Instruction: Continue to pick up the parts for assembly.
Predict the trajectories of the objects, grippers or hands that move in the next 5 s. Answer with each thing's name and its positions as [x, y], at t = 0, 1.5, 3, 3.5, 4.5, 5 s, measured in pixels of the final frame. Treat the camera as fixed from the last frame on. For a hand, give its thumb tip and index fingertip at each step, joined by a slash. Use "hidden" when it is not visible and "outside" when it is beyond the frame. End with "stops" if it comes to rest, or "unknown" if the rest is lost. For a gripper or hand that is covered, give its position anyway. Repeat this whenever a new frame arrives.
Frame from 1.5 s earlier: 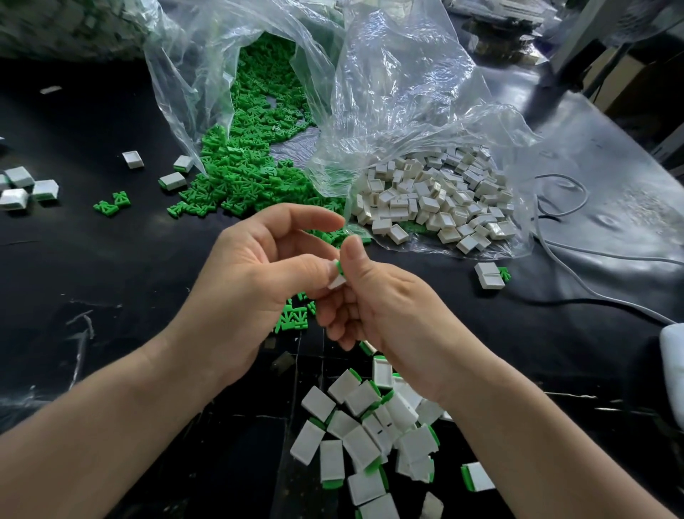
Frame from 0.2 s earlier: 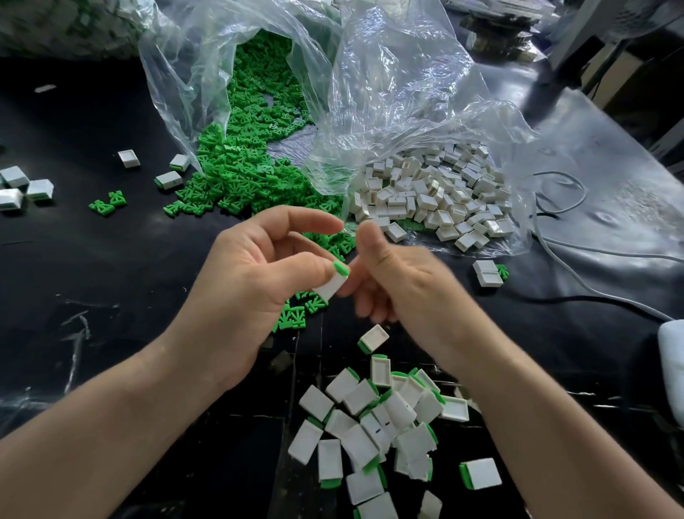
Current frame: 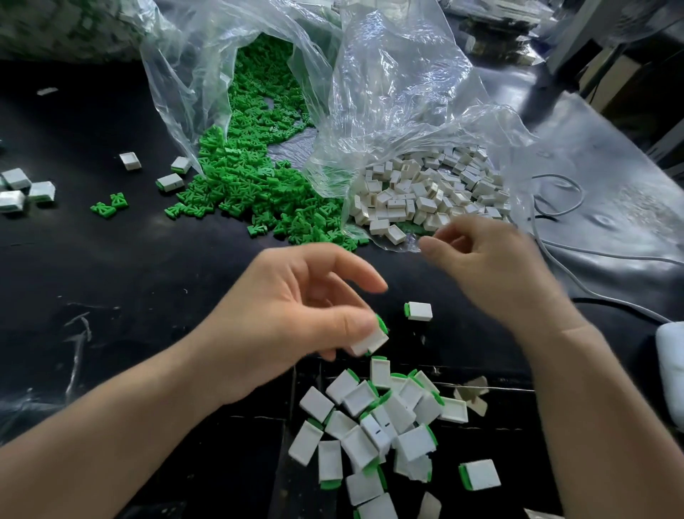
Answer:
white plastic shell: hidden [317, 253] [335, 275] [334, 269] [343, 274] [338, 261]
green plastic insert: hidden [353, 282] [348, 267] [346, 264] [352, 272] [352, 260]
left hand: [387, 342]/[393, 296] [321, 254]/[325, 243] [350, 291]/[353, 266] [351, 279]/[350, 266] [367, 302]/[364, 238] [354, 280]/[359, 223]
right hand: [409, 232]/[422, 249] [351, 283]/[327, 256] [341, 271]/[336, 260] [345, 254]/[349, 286] [347, 260]/[357, 298] [363, 229]/[311, 295]

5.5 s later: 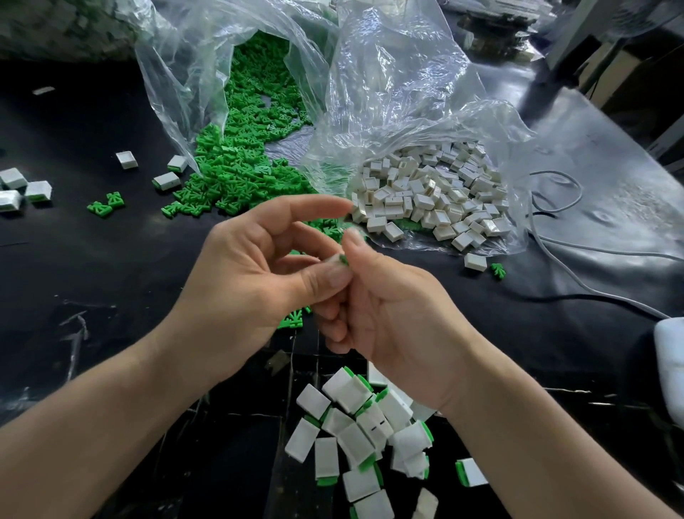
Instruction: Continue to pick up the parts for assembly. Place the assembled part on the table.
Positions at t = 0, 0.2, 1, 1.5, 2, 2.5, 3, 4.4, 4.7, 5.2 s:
white plastic shell: [335, 260] [332, 256] [331, 281] [330, 286] [329, 290] [372, 357] [414, 425] stops
green plastic insert: [343, 259] [344, 255] [335, 268] hidden hidden hidden [434, 429] stops
white plastic shell: [476, 262] [476, 262] [476, 262] [476, 262] [476, 262] [468, 257] [464, 255] [321, 269] [322, 272] [328, 262]
green plastic insert: hidden hidden hidden hidden hidden hidden hidden hidden [368, 282] [354, 247]
left hand: [367, 286]/[360, 210] [359, 278]/[353, 211] [329, 273]/[359, 222] [324, 287]/[355, 226] [325, 288]/[361, 230] [394, 386]/[419, 329] [342, 279]/[355, 283] [328, 281]/[333, 260] [332, 279]/[341, 260] [337, 274]/[338, 255]
right hand: [340, 231]/[303, 287] [352, 230]/[314, 286] [342, 245]/[310, 303] [318, 251]/[316, 294] [322, 247]/[306, 308] [403, 228]/[412, 235] [457, 246]/[452, 240] [345, 272]/[345, 261] [364, 263]/[352, 262] [351, 244]/[344, 239]

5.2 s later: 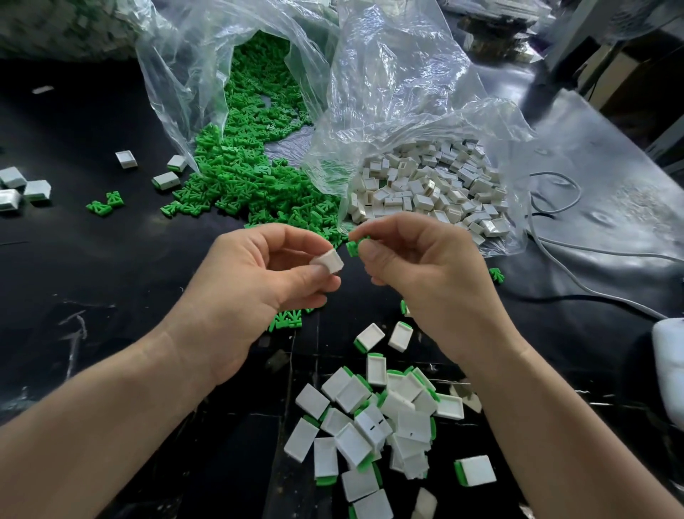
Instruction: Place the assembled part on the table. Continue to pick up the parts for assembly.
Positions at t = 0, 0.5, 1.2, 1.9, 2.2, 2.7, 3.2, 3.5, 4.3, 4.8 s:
white plastic shell: [328, 262] [326, 263] [328, 257] [326, 296] [328, 298] [329, 276] [333, 252] [332, 253] [324, 278] [325, 286]
green plastic insert: [354, 247] [341, 259] [342, 251] [341, 264] [341, 269] [340, 278] [347, 250] [346, 250] [327, 265] hidden
left hand: [337, 274]/[338, 255] [337, 275]/[334, 256] [339, 269]/[339, 250] [344, 311]/[357, 257] [357, 319]/[366, 254] [347, 295]/[348, 242] [347, 270]/[354, 221] [355, 282]/[351, 225] [322, 272]/[355, 237] [325, 282]/[361, 237]
right hand: [351, 244]/[344, 239] [335, 258]/[331, 258] [339, 245]/[341, 279] [331, 291]/[357, 313] [331, 293]/[357, 314] [334, 263]/[357, 301] [358, 225]/[300, 293] [357, 220]/[318, 285] [336, 246]/[306, 297] [314, 250]/[303, 285]

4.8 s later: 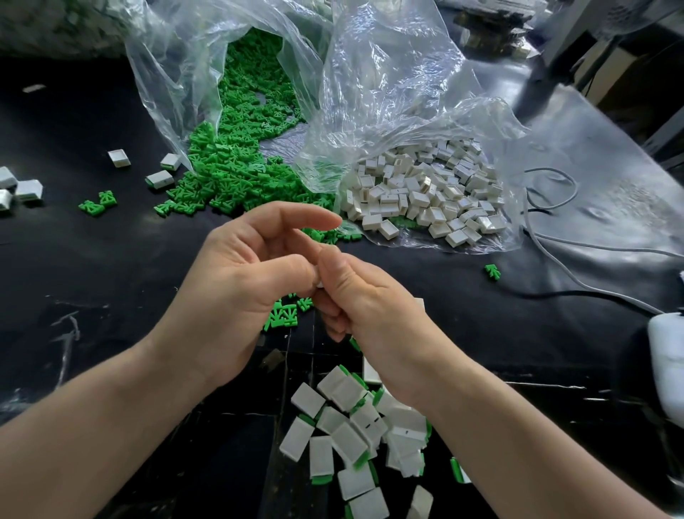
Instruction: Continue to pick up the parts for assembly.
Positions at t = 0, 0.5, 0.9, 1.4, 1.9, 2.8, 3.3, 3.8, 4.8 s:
white plastic shell: [320, 285] [319, 288] [318, 288] [319, 275] [335, 424] stops
green plastic insert: hidden hidden hidden [330, 260] [351, 438] stops
white plastic shell: [455, 238] [455, 238] [455, 238] [455, 238] [455, 238] [295, 250] [299, 253] [314, 267] [315, 266]
green plastic insert: hidden hidden hidden hidden hidden hidden [349, 268] [355, 253] [340, 253]
left hand: [320, 280]/[354, 235] [317, 286]/[357, 235] [314, 289]/[357, 238] [321, 263]/[341, 233] [354, 279]/[358, 282] [308, 247]/[306, 229] [315, 255]/[307, 239] [332, 279]/[331, 259] [332, 275]/[323, 258]
right hand: [308, 248]/[296, 283] [310, 250]/[265, 253] [311, 247]/[274, 247] [363, 211]/[329, 290] [437, 242]/[451, 224] [304, 277]/[290, 222] [340, 271]/[329, 240] [339, 269]/[346, 242] [339, 253]/[344, 246]

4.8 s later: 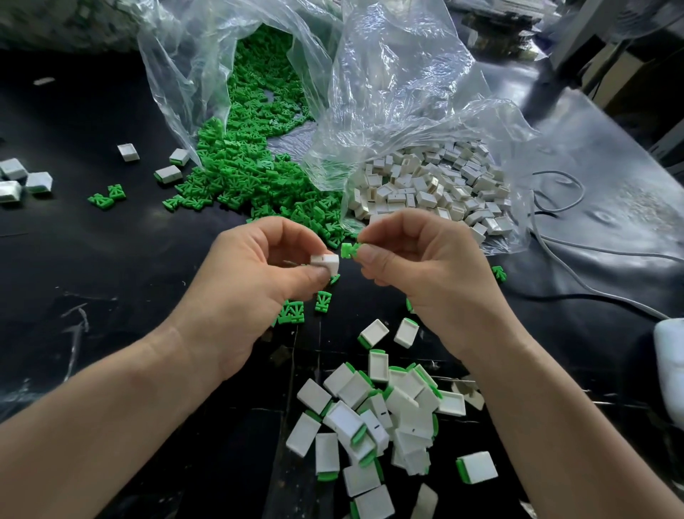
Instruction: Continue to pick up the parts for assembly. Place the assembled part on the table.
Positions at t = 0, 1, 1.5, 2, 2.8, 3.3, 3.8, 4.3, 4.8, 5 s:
white plastic shell: [325, 263] [329, 259] [329, 276] [331, 246] [336, 267] [333, 274] [327, 280] [329, 280] [310, 334] [302, 357]
green plastic insert: [349, 250] [344, 256] [348, 253] [353, 248] [343, 266] [339, 262] hidden hidden hidden [313, 369]
left hand: [340, 272]/[333, 255] [345, 270]/[341, 242] [356, 298]/[354, 247] [359, 306]/[359, 228] [368, 297]/[364, 224] [334, 267]/[355, 226] [322, 282]/[364, 234] [322, 280]/[362, 228] [399, 379]/[416, 324] [403, 311]/[395, 296]
right hand: [348, 251]/[354, 243] [339, 250]/[342, 276] [342, 273]/[348, 294] [366, 217]/[306, 278] [330, 238]/[325, 302] [331, 240]/[307, 290] [322, 251]/[313, 297] [323, 242]/[304, 300] [403, 224]/[406, 221] [427, 234]/[436, 212]

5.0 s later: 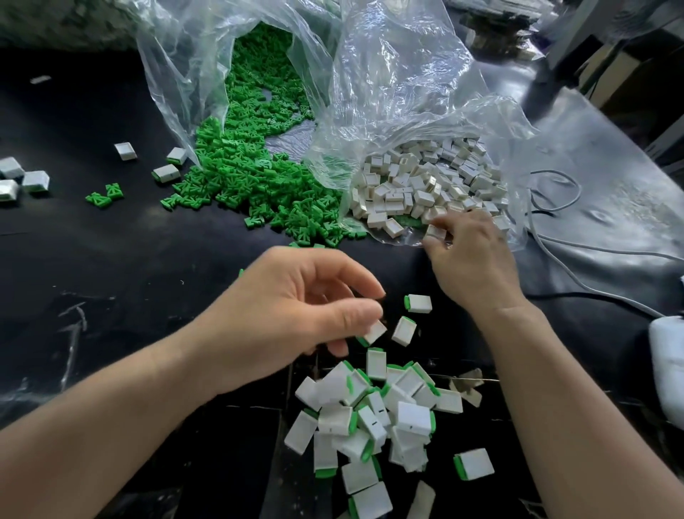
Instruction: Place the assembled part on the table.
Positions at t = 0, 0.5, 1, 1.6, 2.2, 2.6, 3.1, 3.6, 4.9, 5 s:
white plastic shell: [436, 232] [365, 240] [312, 238] [325, 255] [326, 259] [330, 266] [330, 252] [327, 263] [331, 259] [331, 255]
green plastic insert: hidden [329, 274] [329, 274] [359, 244] [344, 254] [346, 265] [345, 249] [338, 262] [345, 258] [346, 253]
left hand: [399, 308]/[392, 294] [328, 252]/[329, 226] [307, 232]/[306, 224] [334, 260]/[329, 249] [338, 263]/[333, 253] [340, 272]/[338, 258] [336, 257]/[335, 245] [339, 273]/[341, 237] [367, 289]/[363, 231] [353, 273]/[357, 217]
right hand: [424, 233]/[434, 211] [358, 239]/[363, 229] [328, 284]/[306, 252] [364, 231]/[349, 233] [348, 242]/[330, 246] [348, 251]/[328, 244] [343, 233]/[335, 264] [340, 258]/[350, 287] [348, 222]/[303, 282] [351, 220]/[297, 271]

